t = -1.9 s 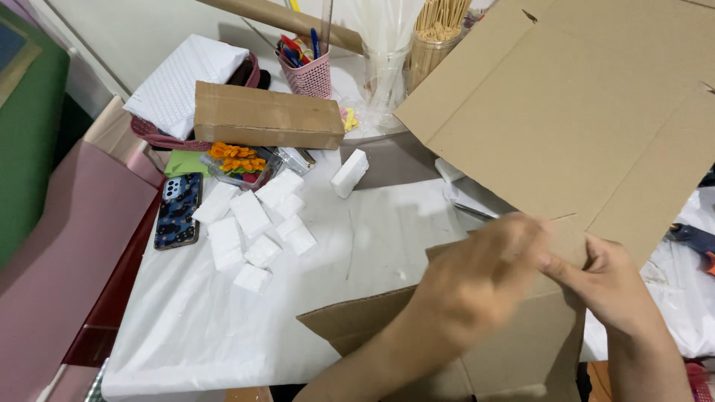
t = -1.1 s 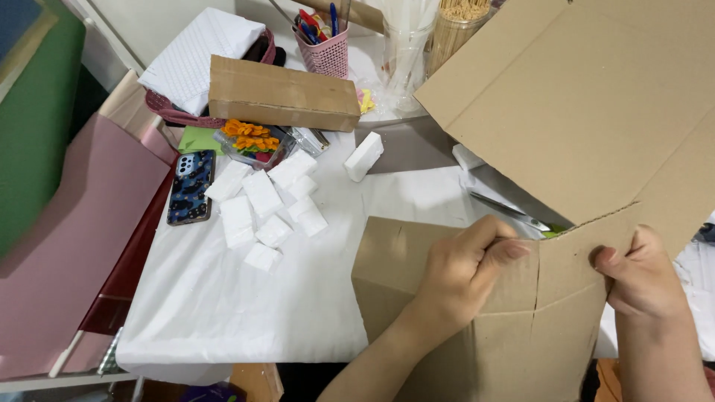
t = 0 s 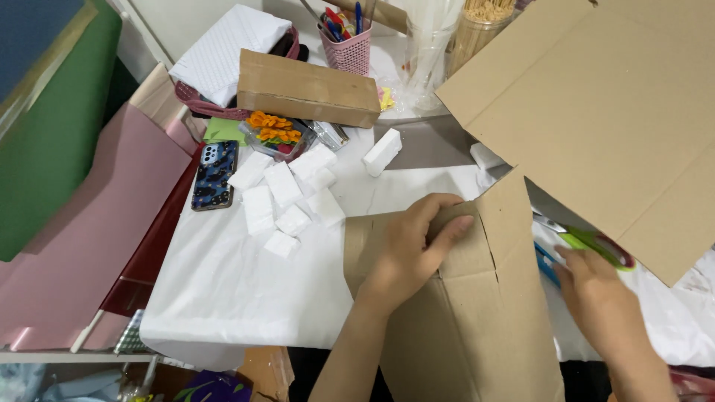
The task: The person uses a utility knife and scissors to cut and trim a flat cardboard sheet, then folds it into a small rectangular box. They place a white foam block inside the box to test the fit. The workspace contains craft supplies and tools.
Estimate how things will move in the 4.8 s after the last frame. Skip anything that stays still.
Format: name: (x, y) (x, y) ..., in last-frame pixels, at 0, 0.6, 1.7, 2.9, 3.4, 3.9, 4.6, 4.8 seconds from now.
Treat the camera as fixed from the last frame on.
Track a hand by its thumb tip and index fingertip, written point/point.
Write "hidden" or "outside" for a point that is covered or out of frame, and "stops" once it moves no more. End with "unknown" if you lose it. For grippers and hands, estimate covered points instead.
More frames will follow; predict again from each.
small creased cardboard sheet: (464, 301) (466, 314) (452, 345) (456, 337) (456, 339) (454, 338) (458, 340) (460, 343)
blue utility knife: (547, 264) (578, 278) (535, 311) (539, 302) (536, 300) (540, 312) (556, 353) (543, 340)
left hand: (465, 222)/(461, 216) (477, 241)/(479, 245) (492, 258)/(493, 258) (498, 256)/(494, 248) (503, 261)/(499, 256) (503, 256)/(499, 250) (497, 254)/(492, 248) (502, 257)/(494, 247)
right hand: (556, 273)/(559, 249) (570, 298)/(590, 273) (531, 346)/(547, 278) (532, 335)/(552, 263) (528, 340)/(548, 270) (535, 351)/(550, 277) (556, 390)/(567, 319) (540, 381)/(551, 308)

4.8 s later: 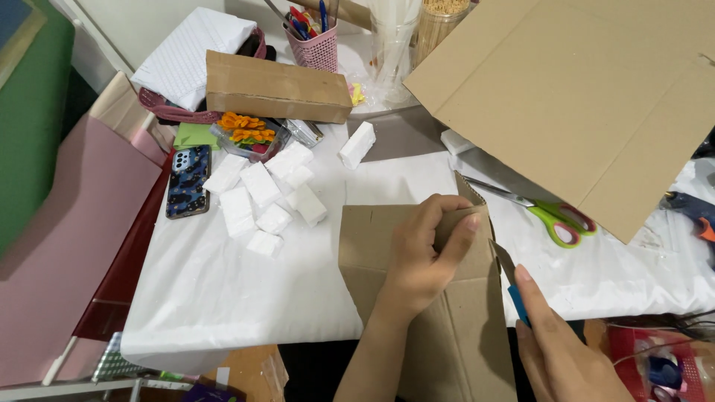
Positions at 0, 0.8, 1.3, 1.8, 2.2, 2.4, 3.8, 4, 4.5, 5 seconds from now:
small creased cardboard sheet: (441, 307) (441, 316) (438, 312) (436, 307) (442, 302) (445, 302) (440, 312) (443, 303) (490, 285) (469, 251)
blue utility knife: (518, 301) (513, 307) (519, 341) (532, 342) (536, 334) (537, 335) (534, 389) outside (666, 365) outside
left hand: (473, 222)/(466, 215) (479, 226)/(472, 219) (473, 223)/(464, 216) (455, 209)/(461, 202) (455, 210)/(459, 202) (457, 210)/(460, 202) (435, 206)/(441, 200) (419, 205)/(423, 201) (469, 192)/(452, 187) (374, 278)/(341, 245)
right hand: (519, 340)/(523, 270) (528, 358)/(527, 278) (556, 368)/(523, 314) (532, 372)/(522, 305) (527, 370)/(518, 300) (525, 376)/(516, 302) outside/(516, 359) outside/(523, 393) (528, 330)/(539, 313) (592, 311)/(610, 308)

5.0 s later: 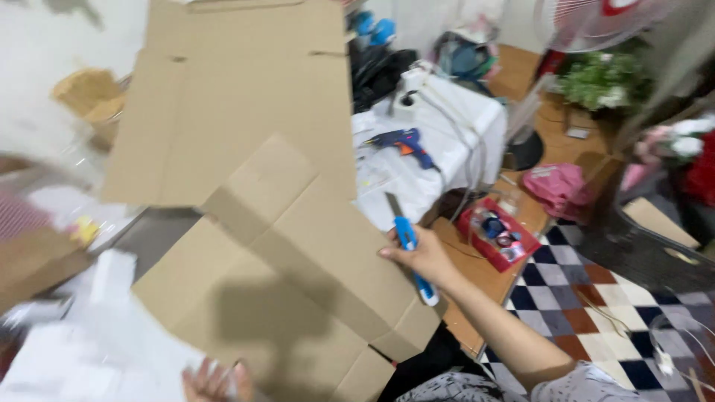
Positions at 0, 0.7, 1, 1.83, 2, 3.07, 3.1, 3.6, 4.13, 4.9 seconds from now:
small creased cardboard sheet: (285, 279) (269, 323) (252, 334) (207, 364) outside (186, 358) (187, 357) (173, 346) (182, 367) (212, 367)
blue utility knife: (411, 250) (263, 378) outside (259, 344) (251, 318) (245, 334) (245, 334) (245, 334) (245, 334) hidden
green-handled scissors: (308, 211) (308, 211) (308, 211) (308, 211) (308, 211) (348, 191) (349, 192) (349, 229) (421, 251) (340, 384)
left hand: (235, 369)/(182, 369) (212, 374)/(196, 361) (196, 401)/(182, 389) outside outside outside outside (234, 397)/(225, 394) outside/(217, 398) (280, 401)/(274, 393)
right hand: (382, 252)/(390, 240) (326, 297)/(324, 284) (318, 301)/(316, 287) (316, 223)/(326, 217) (325, 234)/(334, 224) (367, 196)/(352, 183) (361, 193)/(352, 180) (357, 236)/(335, 210) (384, 199)/(394, 213) (365, 393)/(353, 391)

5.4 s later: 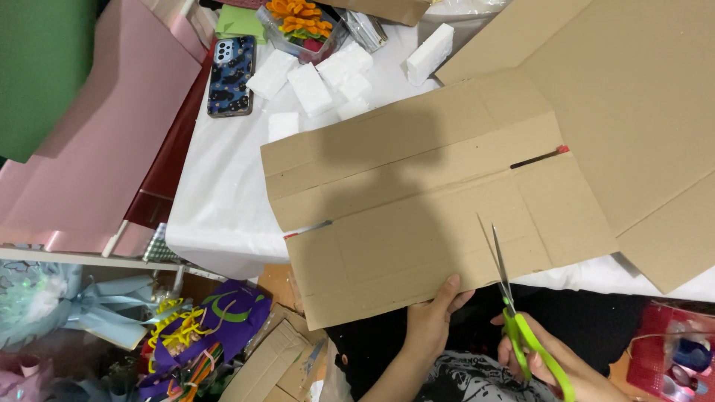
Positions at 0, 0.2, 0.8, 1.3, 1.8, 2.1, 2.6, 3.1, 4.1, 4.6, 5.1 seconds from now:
small creased cardboard sheet: (430, 199) (429, 197) (432, 197) (433, 197) (427, 201) (438, 211) (439, 213) (443, 223) (433, 229) (443, 244) (447, 247)
green-handled scissors: (512, 315) (510, 310) (510, 308) (510, 311) (504, 312) (502, 306) (503, 306) (499, 315) (513, 331) (513, 313) (504, 286)
left hand: (455, 278)/(445, 261) (454, 279)/(444, 261) (454, 277)/(445, 261) (456, 277)/(447, 261) (452, 279)/(445, 266) (456, 294)/(451, 278) (459, 297)/(451, 281) (459, 310)/(465, 303) (439, 300)/(450, 269) (463, 331)/(473, 292) (455, 334)/(471, 301)
right hand: (532, 350)/(487, 326) (529, 351)/(487, 323) (524, 350)/(493, 332) (508, 352)/(500, 337) (495, 349)/(495, 338) (491, 337)/(489, 326) (485, 334)/(496, 337) (478, 327)/(493, 344) (527, 351)/(484, 349) (490, 310)/(486, 305) (510, 327)/(480, 299)

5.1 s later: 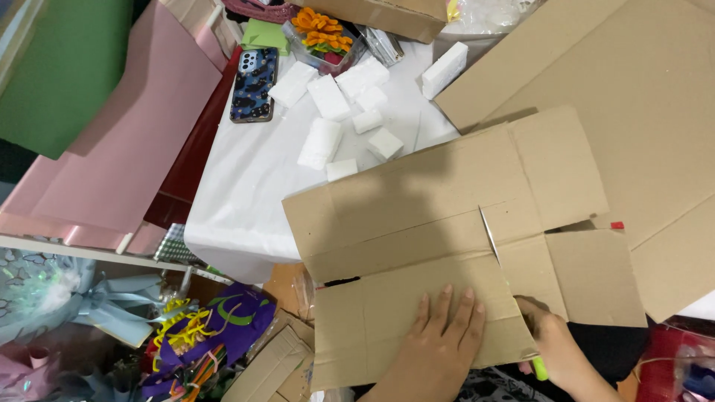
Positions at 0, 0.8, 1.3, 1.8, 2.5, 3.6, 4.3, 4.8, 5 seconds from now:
small creased cardboard sheet: (458, 255) (467, 274) (462, 275) (459, 283) (465, 300) (474, 286) (468, 296) stops
green-handled scissors: (513, 296) (516, 297) (514, 296) (511, 290) (516, 292) (528, 284) (521, 288) stops
left hand: (464, 340)/(480, 308) (478, 367)/(488, 340) (472, 361)/(486, 336) (484, 382)/(485, 351) (499, 397)/(498, 377) (472, 190)/(453, 165) (479, 206)/(443, 207) (479, 213)/(440, 211) (480, 219)/(441, 211)
right hand: (517, 338)/(488, 309) (500, 335)/(494, 309) (497, 333)/(494, 308) (493, 323)/(488, 299) (502, 327)/(499, 295) (509, 320)/(502, 291) (508, 327)/(503, 298) (508, 328)/(503, 302) (511, 325)/(508, 299)

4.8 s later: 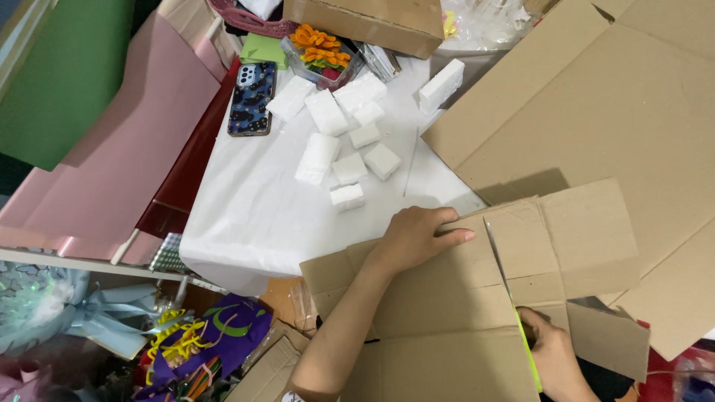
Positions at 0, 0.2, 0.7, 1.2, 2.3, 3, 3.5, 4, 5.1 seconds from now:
small creased cardboard sheet: (458, 318) (455, 322) (455, 324) (451, 328) (430, 334) (420, 341) (409, 338) (427, 340) (474, 310)
green-handled scissors: (515, 308) (516, 306) (509, 306) (513, 306) (503, 299) (498, 295) (636, 307) (686, 274) outside
large flattened cardboard box: (609, 151) (609, 151) (609, 151) (609, 151) (609, 151) (609, 151) (609, 151) (609, 151) (656, 154)
cardboard offcut with red tape: hidden hidden hidden hidden hidden (554, 293) (554, 293) (597, 281) (690, 201)
left hand: (471, 234)/(432, 232) (472, 240)/(433, 232) (466, 242)/(427, 237) (468, 242)/(432, 242) (462, 245)/(424, 243) (464, 256)/(425, 251) (457, 269)/(447, 246) (507, 262)/(495, 234) (589, 237)/(568, 203)
right hand: (503, 348)/(498, 321) (506, 345)/(503, 318) (497, 343)/(493, 319) (535, 353)/(510, 333) (482, 330)/(511, 336) (477, 327)/(503, 326) (591, 332)/(613, 315) (629, 302)/(646, 283) outside

